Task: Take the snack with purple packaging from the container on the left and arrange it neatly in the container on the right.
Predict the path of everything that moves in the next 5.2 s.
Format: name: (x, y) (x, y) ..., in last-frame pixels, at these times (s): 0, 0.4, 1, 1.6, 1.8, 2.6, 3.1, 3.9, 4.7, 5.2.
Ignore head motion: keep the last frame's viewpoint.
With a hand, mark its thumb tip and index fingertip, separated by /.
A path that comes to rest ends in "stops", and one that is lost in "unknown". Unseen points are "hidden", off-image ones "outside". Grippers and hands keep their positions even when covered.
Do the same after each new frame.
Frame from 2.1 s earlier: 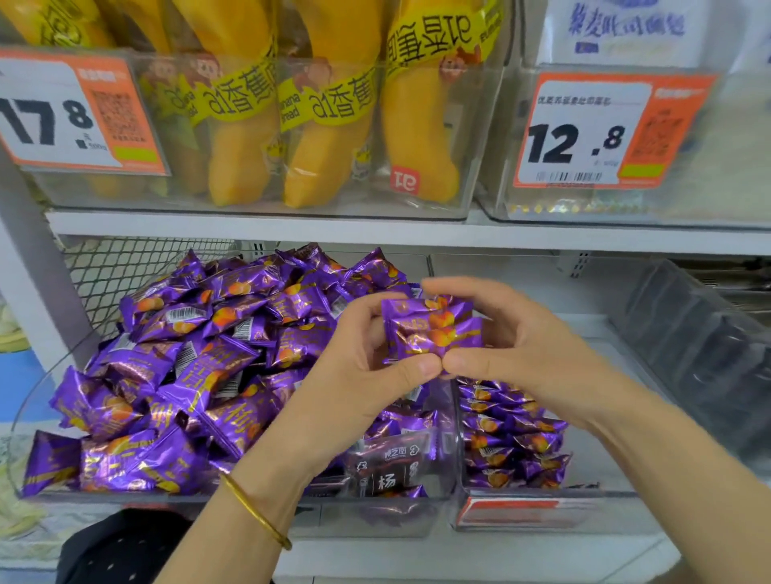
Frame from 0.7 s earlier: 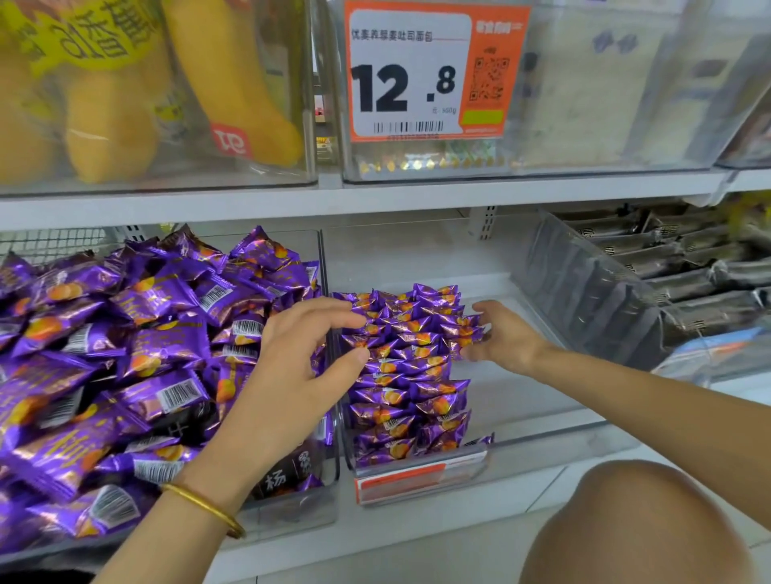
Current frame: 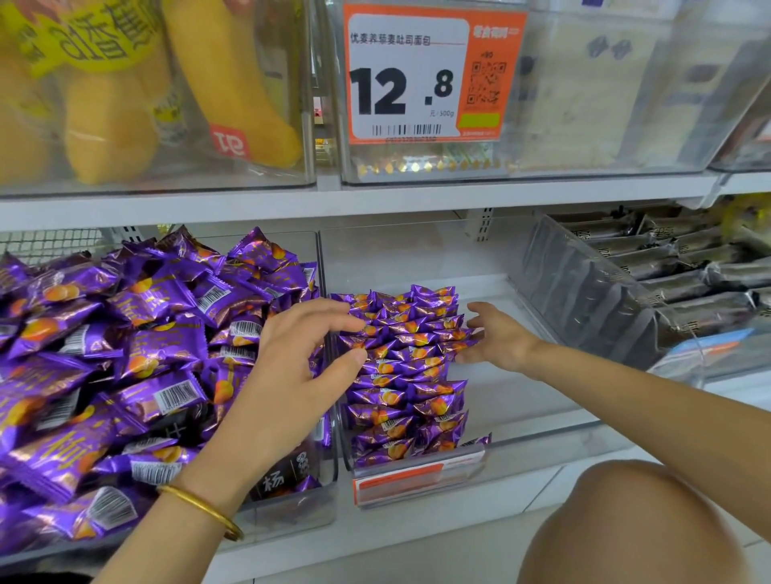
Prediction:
purple snack packet: hidden hidden hidden (300, 263) (283, 261) (229, 305) (262, 302) (224, 309) (262, 291) (271, 303)
purple snack packet: hidden hidden hidden hidden (280, 297) (244, 342) (216, 315) hidden (198, 352) (201, 332)
left hand: (360, 355)/(372, 325) (338, 322)/(347, 308) (320, 301)/(303, 256) (293, 256)/(290, 245) (268, 276)/(270, 258) (236, 336)/(238, 312) (233, 333)/(215, 285) (199, 301)/(197, 291) (219, 350)/(226, 339) (211, 349)/(194, 310)
right hand: (456, 354)/(467, 303) (452, 324)/(467, 278) (349, 316)/(351, 282) (339, 325)/(336, 289) (332, 307)/(330, 273) (238, 345)/(235, 297) (242, 299)/(266, 312) (222, 348)/(244, 325) (265, 312)/(256, 279) (283, 329)/(262, 297)

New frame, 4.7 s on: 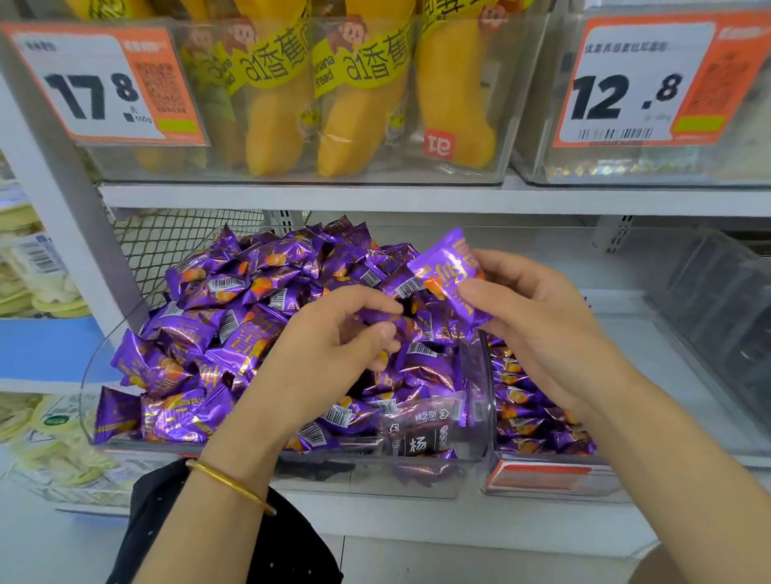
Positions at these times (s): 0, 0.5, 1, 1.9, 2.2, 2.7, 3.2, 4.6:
purple snack packet: (449, 275) (458, 287) (474, 337) (631, 405) (631, 409) (632, 410) (617, 410) hidden
purple snack packet: (383, 320) (386, 304) (433, 301) (630, 388) (633, 394) (631, 394) (615, 391) hidden
left hand: (400, 321)/(405, 313) (390, 320)/(385, 285) (474, 354)/(456, 277) (526, 337)/(546, 299) (524, 338)/(546, 298) (520, 341)/(544, 304) (521, 339)/(546, 307) (397, 356)/(390, 311)
right hand: (452, 293)/(444, 264) (469, 310)/(449, 280) (489, 367)/(457, 304) (637, 420)/(609, 382) (638, 423)/(602, 382) (637, 425)/(628, 384) (622, 422)/(616, 378) (424, 336)/(388, 261)

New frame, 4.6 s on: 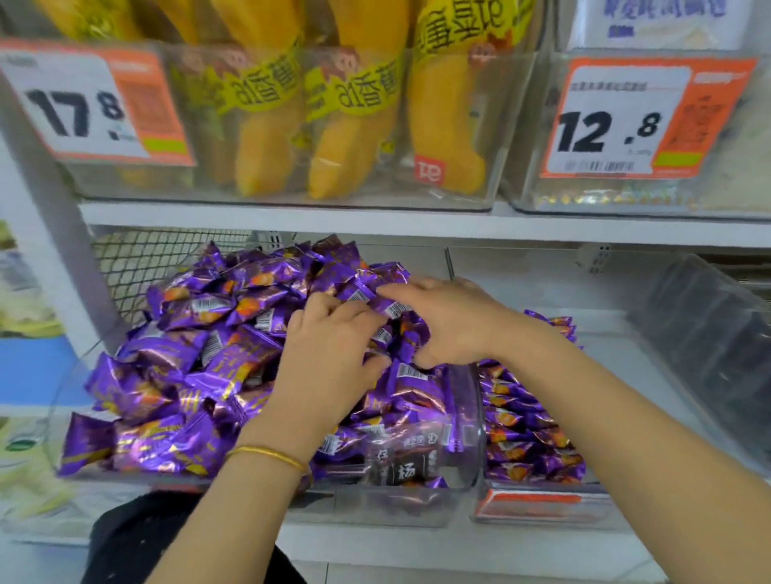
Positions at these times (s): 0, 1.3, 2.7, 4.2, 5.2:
bunch of purple snack packets: hidden (395, 316) (406, 327) (672, 442) (639, 469)
left hand: (385, 379)/(378, 332) (407, 340)/(383, 279) (388, 342)/(372, 264) (604, 434)/(612, 417) (609, 460)/(612, 466)
right hand: (412, 357)/(377, 281) (427, 310)/(420, 280) (431, 347)/(420, 306) (681, 474)/(642, 426) (666, 459)/(637, 452)

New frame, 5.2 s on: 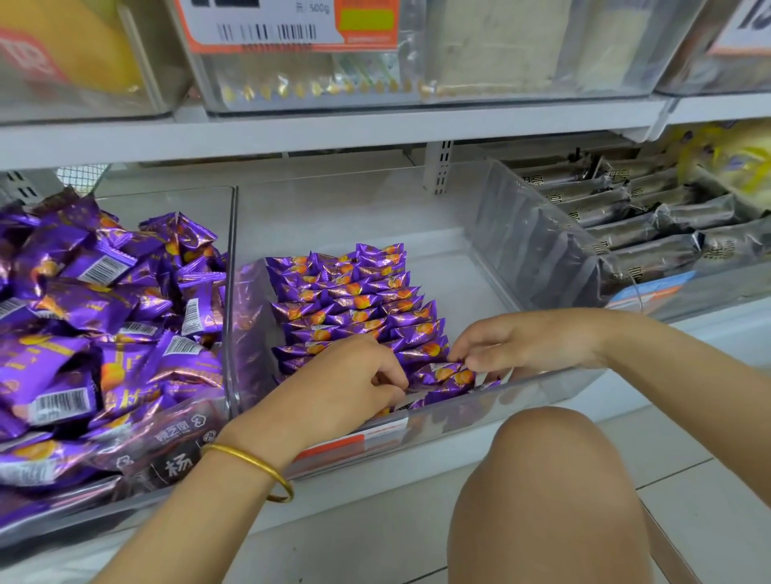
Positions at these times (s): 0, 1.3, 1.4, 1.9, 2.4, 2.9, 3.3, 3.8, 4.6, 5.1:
purple snack packet: hidden hidden hidden (12, 303) outside outside outside outside outside outside
purple snack packet: hidden hidden hidden (129, 368) (85, 344) (3, 312) outside outside outside (44, 278)
left hand: (409, 383)/(416, 386) (89, 361)/(101, 342) (92, 370)/(103, 339) (158, 367)/(150, 310) (93, 337)/(92, 300) outside/(77, 279) outside outside (24, 296)/(47, 261) (133, 354)/(69, 255)
right hand: (466, 365)/(449, 363) (145, 367)/(124, 332) (151, 375)/(137, 322) (165, 263)/(123, 258) (130, 325)/(111, 259) (62, 331)/(19, 275) (167, 377)/(163, 376) (129, 335)/(80, 329) (118, 315)/(48, 288) (108, 349)/(71, 244)

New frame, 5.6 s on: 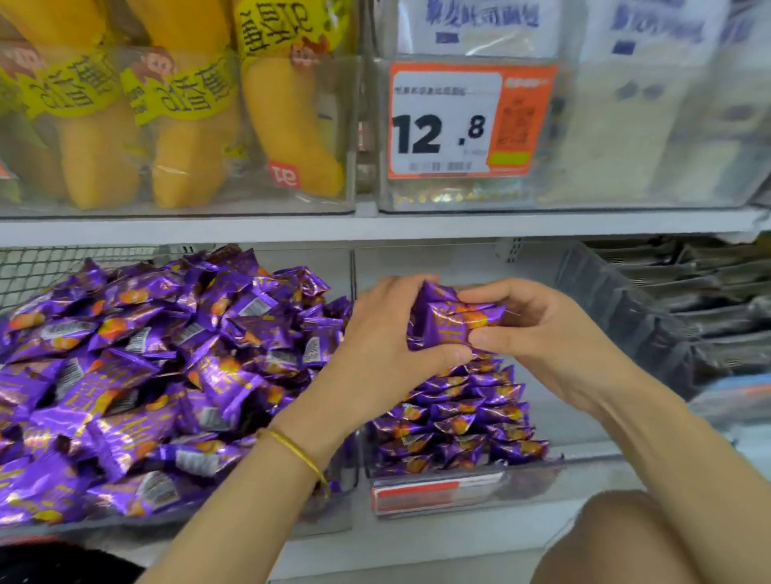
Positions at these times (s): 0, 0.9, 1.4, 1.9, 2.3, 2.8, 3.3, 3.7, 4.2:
purple snack packet: (448, 308) (503, 318) stops
purple snack packet: (436, 295) (496, 310) stops
purple snack packet: (463, 323) (508, 330) (507, 328) (502, 332) stops
left hand: (484, 352)/(451, 276) (426, 332)/(429, 298) (425, 333)/(424, 309) (415, 319)/(416, 307) (289, 301)/(292, 273) (339, 321)/(329, 317) (333, 391)/(353, 322) (329, 376)/(349, 332) (308, 333)/(290, 312)
right hand: (476, 349)/(461, 307) (513, 339)/(513, 307) (500, 334)/(524, 297) (483, 309)/(502, 272) (371, 311)/(369, 281) (376, 321)/(372, 298) (368, 323)/(365, 306) (369, 323)/(363, 302) (341, 333)/(332, 308)

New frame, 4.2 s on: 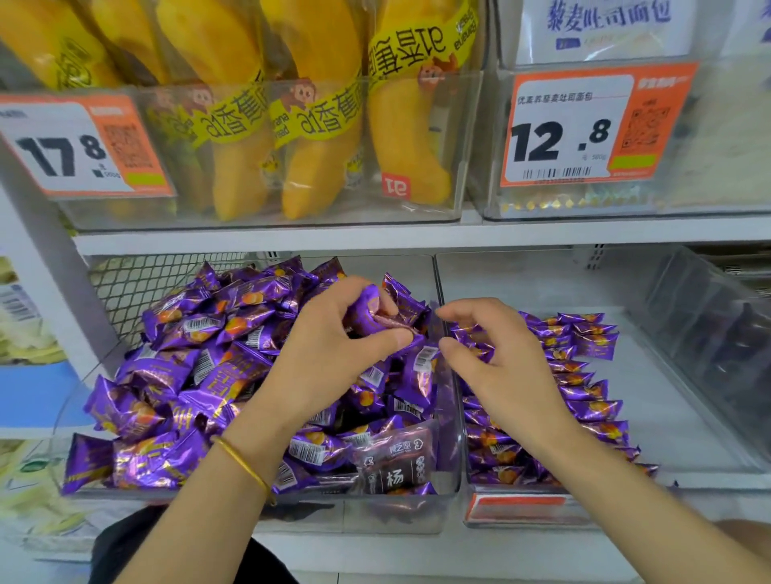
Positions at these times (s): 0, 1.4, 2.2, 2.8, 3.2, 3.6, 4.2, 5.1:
bunch of purple snack packets: (376, 314) (402, 346) (431, 319) (419, 355) (415, 377) (581, 310) (626, 362) (613, 363)
left hand: (411, 336)/(396, 316) (368, 336)/(379, 330) (373, 353)/(379, 327) (365, 316)/(384, 322) (373, 306)/(395, 320) (473, 321)/(484, 305) (486, 333)/(514, 331) (482, 337)/(512, 336)
right hand: (438, 338)/(430, 313) (418, 362)/(414, 323) (431, 336)/(433, 293) (432, 391)/(419, 331) (429, 418)/(408, 356) (598, 347)/(579, 293) (638, 375)/(622, 355) (609, 386)/(618, 348)

